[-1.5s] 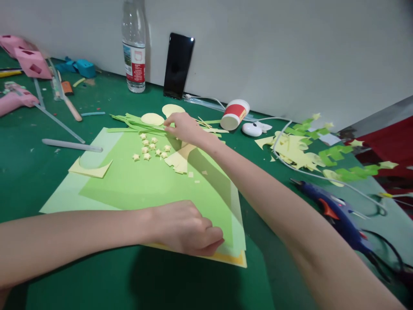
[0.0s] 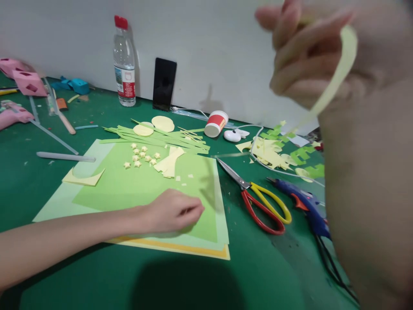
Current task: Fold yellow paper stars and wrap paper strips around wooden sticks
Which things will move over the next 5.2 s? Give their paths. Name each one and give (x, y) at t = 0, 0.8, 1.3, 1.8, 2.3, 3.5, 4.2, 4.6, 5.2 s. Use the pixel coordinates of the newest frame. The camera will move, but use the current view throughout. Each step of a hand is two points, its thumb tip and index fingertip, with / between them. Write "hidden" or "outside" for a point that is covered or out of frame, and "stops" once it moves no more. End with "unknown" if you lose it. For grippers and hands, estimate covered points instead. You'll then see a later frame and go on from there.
pale yellow paper strip: (346, 53) (221, 190) (216, 198) (215, 193) (225, 184) (216, 189) (220, 189) (216, 197) (219, 199)
left hand: (202, 207)/(191, 223) (205, 182)/(212, 178) (207, 183)/(222, 186) (211, 186)/(213, 189) (217, 193)/(215, 194) (215, 185)/(205, 192) (216, 193)/(217, 195) (193, 180)/(216, 183) (217, 188)/(215, 186)
right hand: (287, 32)/(242, 42) (218, 177)/(211, 186) (207, 205)/(208, 183) (223, 188)/(225, 172) (216, 190)/(221, 180) (224, 195)/(222, 198) (214, 198)/(220, 197) (213, 193)/(217, 200) (216, 193)/(220, 196)

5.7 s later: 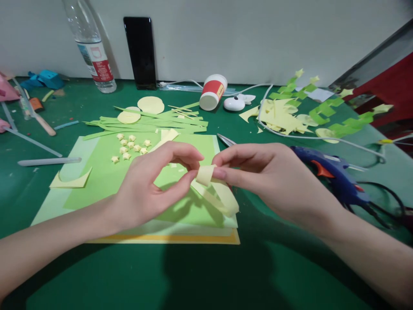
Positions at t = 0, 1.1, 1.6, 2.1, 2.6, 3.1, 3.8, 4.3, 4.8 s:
pale yellow paper strip: (212, 186) (201, 177) (210, 174) (214, 195) (202, 199) (206, 196) (205, 193) (208, 205) (207, 202)
left hand: (194, 177)/(206, 166) (214, 186)/(217, 179) (202, 171)/(204, 165) (207, 182)/(215, 181) (208, 180)/(206, 166) (206, 190)/(200, 206) (192, 173)/(198, 205) (200, 183)/(201, 202) (196, 177)/(198, 194)
right hand: (208, 179)/(211, 180) (207, 182)/(215, 194) (221, 179)/(232, 191) (209, 190)/(214, 205) (201, 189)/(215, 215) (207, 191)/(214, 206) (204, 182)/(215, 196) (200, 185)/(210, 200) (201, 186)/(210, 197)

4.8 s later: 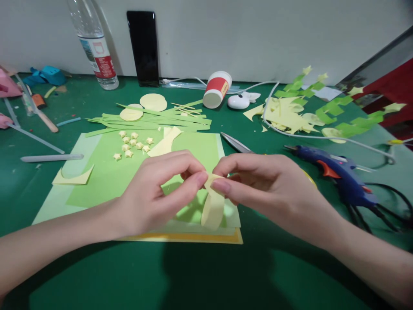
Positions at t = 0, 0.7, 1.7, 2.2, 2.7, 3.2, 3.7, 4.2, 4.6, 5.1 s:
pale yellow paper strip: (213, 201) (212, 187) (215, 195) (219, 205) (217, 199) (216, 217) (219, 224) (211, 205) (223, 207) (216, 198)
left hand: (201, 175)/(203, 193) (216, 191)/(210, 200) (212, 190)/(212, 194) (214, 198)/(201, 215) (213, 188)/(202, 210) (210, 214)/(193, 227) (213, 218)/(191, 231) (209, 183)/(205, 204) (211, 199)/(194, 218) (205, 184)/(193, 211)
right hand: (207, 184)/(215, 195) (213, 185)/(227, 195) (224, 201)/(241, 219) (226, 197)/(253, 216) (223, 189)/(230, 207) (225, 208)/(238, 223) (219, 212)/(239, 227) (223, 201)/(237, 217) (210, 193)/(221, 204) (210, 191)/(221, 200)

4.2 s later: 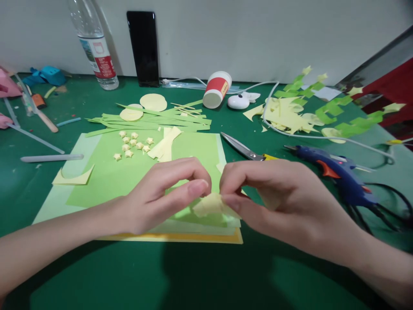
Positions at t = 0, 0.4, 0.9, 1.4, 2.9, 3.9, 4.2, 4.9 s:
pale yellow paper strip: (212, 205) (223, 206) (216, 198) (214, 196) (213, 207) (209, 197) (211, 189) (168, 185)
left hand: (210, 183)/(206, 204) (211, 199)/(195, 218) (206, 184)/(194, 211) (212, 186)/(201, 207) (202, 196)/(198, 220) (201, 183)/(200, 204) (198, 184)/(207, 181) (210, 176)/(202, 178)
right hand: (224, 201)/(237, 216) (210, 193)/(222, 204) (210, 191)/(221, 200) (210, 182)/(218, 191) (217, 193)/(229, 220) (214, 189)/(227, 209) (214, 177)/(228, 204) (205, 191)/(209, 203)

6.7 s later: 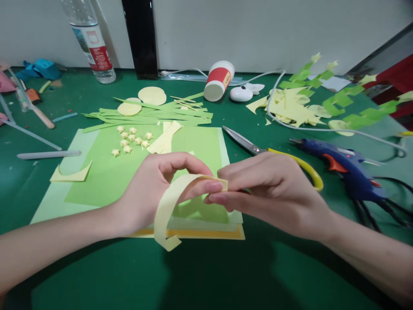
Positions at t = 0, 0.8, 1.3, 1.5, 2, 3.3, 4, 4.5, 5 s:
pale yellow paper strip: (174, 189) (190, 195) (187, 221) (187, 207) (191, 213) (188, 203) (232, 194) (217, 171) (215, 181)
left hand: (222, 189)/(218, 191) (215, 186)/(217, 188) (206, 180)/(220, 194) (204, 166)/(222, 180) (208, 181)/(214, 186) (209, 175)/(222, 171) (207, 167)/(208, 166) (212, 174)/(211, 172) (210, 177)/(203, 199)
right hand: (208, 196)/(241, 225) (198, 192)/(224, 218) (220, 177)/(227, 192) (220, 173)/(227, 190) (213, 177)/(220, 187) (221, 172)/(226, 179) (214, 170)/(209, 179) (216, 178)/(220, 182) (211, 191)/(218, 195)

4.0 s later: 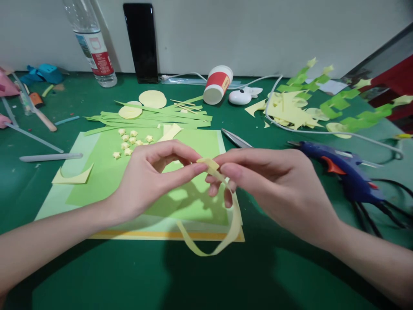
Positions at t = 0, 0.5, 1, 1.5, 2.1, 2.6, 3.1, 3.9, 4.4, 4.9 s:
pale yellow paper strip: (231, 196) (216, 174) (214, 184) (208, 170) (207, 165) (182, 154) (187, 157) (189, 152) (199, 168) (212, 166)
left hand: (206, 170)/(207, 169) (211, 177)/(211, 175) (210, 179)/(202, 201) (201, 171)/(198, 191) (220, 183)/(202, 198) (206, 172)/(225, 167) (209, 173)/(219, 172) (199, 161)/(200, 172) (211, 184)/(210, 190) (210, 185)/(217, 182)
right hand: (213, 173)/(208, 181) (215, 181)/(219, 184) (210, 193)/(217, 197) (219, 172)/(221, 179) (217, 182)/(220, 191) (213, 180)/(215, 181) (225, 179)/(220, 188) (206, 175)/(207, 186) (207, 188)/(212, 204) (216, 182)/(219, 198)

